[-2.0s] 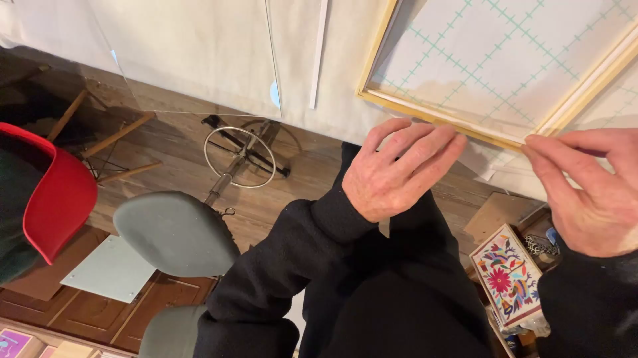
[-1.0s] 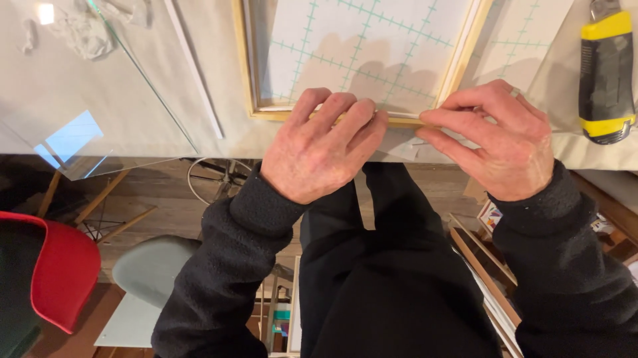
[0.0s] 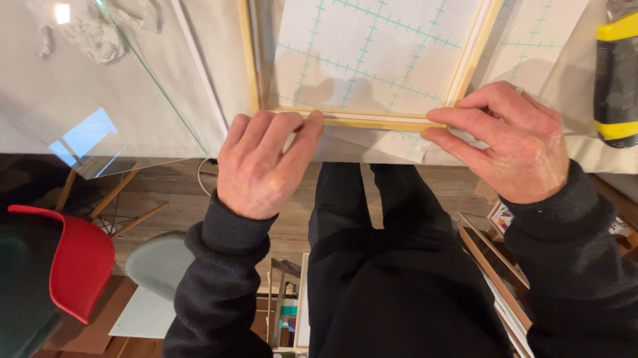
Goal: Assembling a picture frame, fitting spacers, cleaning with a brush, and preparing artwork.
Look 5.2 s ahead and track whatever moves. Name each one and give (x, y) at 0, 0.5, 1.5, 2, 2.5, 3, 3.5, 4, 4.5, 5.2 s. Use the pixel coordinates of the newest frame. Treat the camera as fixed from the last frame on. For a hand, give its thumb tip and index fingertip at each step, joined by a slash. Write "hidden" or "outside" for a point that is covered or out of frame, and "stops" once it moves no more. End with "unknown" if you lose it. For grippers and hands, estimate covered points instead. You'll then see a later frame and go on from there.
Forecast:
left hand: (309, 126)/(314, 112) (299, 125)/(291, 112) outside outside unknown
right hand: (433, 134)/(437, 112) (415, 133)/(412, 114) (451, 3)/outside (457, 16)/outside (464, 21)/outside (458, 18)/outside (454, 14)/outside (450, 12)/outside (452, 16)/outside (450, 26)/outside

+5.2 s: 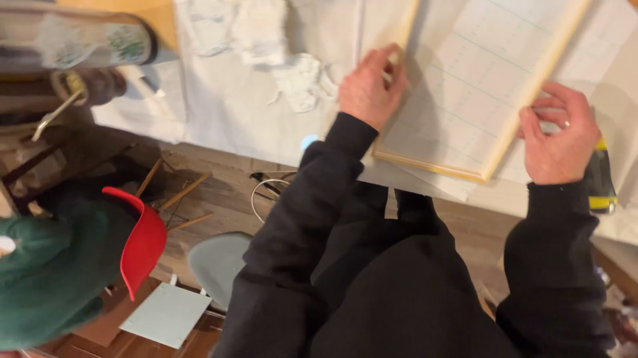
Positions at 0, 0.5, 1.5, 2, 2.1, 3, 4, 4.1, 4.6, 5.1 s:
left hand: (401, 69)/(397, 48) (353, 137)/(343, 150) (87, 210)/(87, 205) outside outside outside (223, 159)/(222, 155) (229, 160)/(228, 156) (235, 163)/(235, 160) (227, 164)/(228, 161)
right hand: (526, 115)/(541, 92) (514, 117)/(525, 101) (235, 94)/(229, 66) (159, 60)/(164, 43) (163, 60)/(169, 44) (225, 88)/(229, 76) (365, 86)/(370, 87) (365, 85)/(370, 87) (371, 88)/(374, 84) (380, 86)/(380, 82)

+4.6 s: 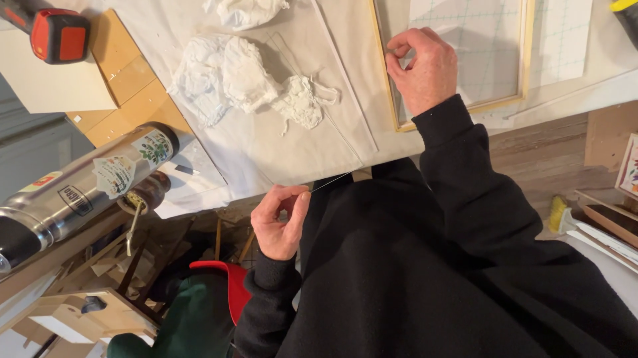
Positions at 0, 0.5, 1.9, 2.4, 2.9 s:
thin white spacer strip: (387, 45) (396, 41) (397, 43) (391, 32) (441, 16)
right hand: (392, 56)/(394, 50) (399, 48)/(398, 44) (401, 46)/(407, 45) (404, 40)/(397, 30) outside

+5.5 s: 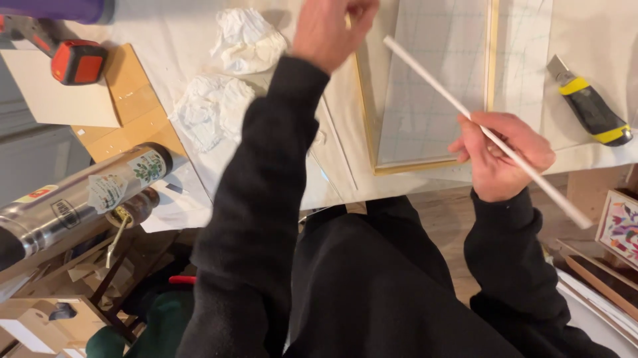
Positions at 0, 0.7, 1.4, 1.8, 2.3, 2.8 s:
thin white spacer strip: (482, 127) (363, 204) (260, 306) (247, 353) outside outside
right hand: (470, 120)/(472, 118) (357, 202)/(356, 198) (270, 305)/(266, 299) (261, 344)/(260, 345) outside outside

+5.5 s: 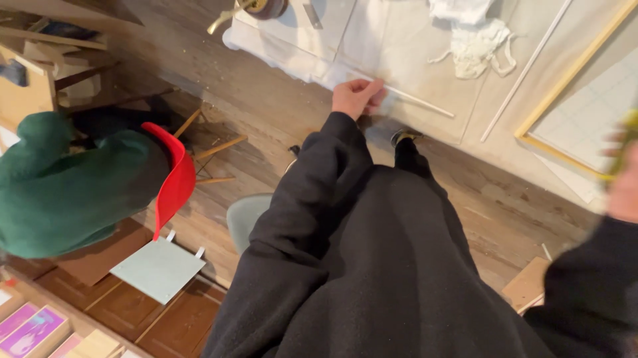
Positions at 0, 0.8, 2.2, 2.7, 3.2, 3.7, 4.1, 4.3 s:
yellow and black utility knife: (620, 147) outside outside outside stops
left hand: (380, 80)/(380, 88) outside outside stops
right hand: (626, 145)/(626, 133) outside outside outside outside outside outside outside

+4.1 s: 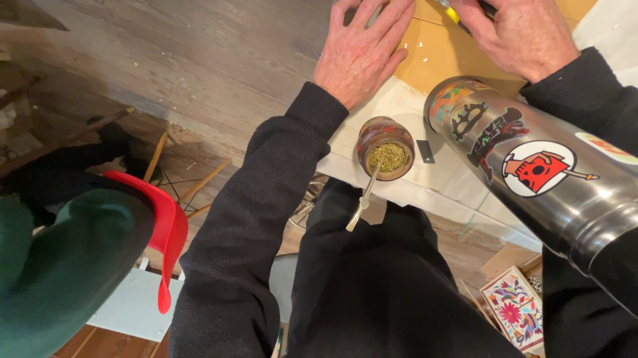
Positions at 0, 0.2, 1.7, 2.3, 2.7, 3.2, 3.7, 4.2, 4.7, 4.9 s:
yellow and black utility knife: (461, 15) (464, 15) (476, 9) (468, 5) (470, 11) (466, 16) stops
left hand: (402, 50)/(409, 1) (402, 51)/(410, 1) (361, 13)/(361, 5) (349, 6)/(352, 1) (392, 42)/(392, 31) (404, 31)/outside unknown
right hand: (462, 7)/(466, 7) (461, 4)/(468, 11) (480, 8)/(484, 9) (474, 4)/(487, 11) (473, 10)/(481, 11) (471, 13)/(476, 12) stops

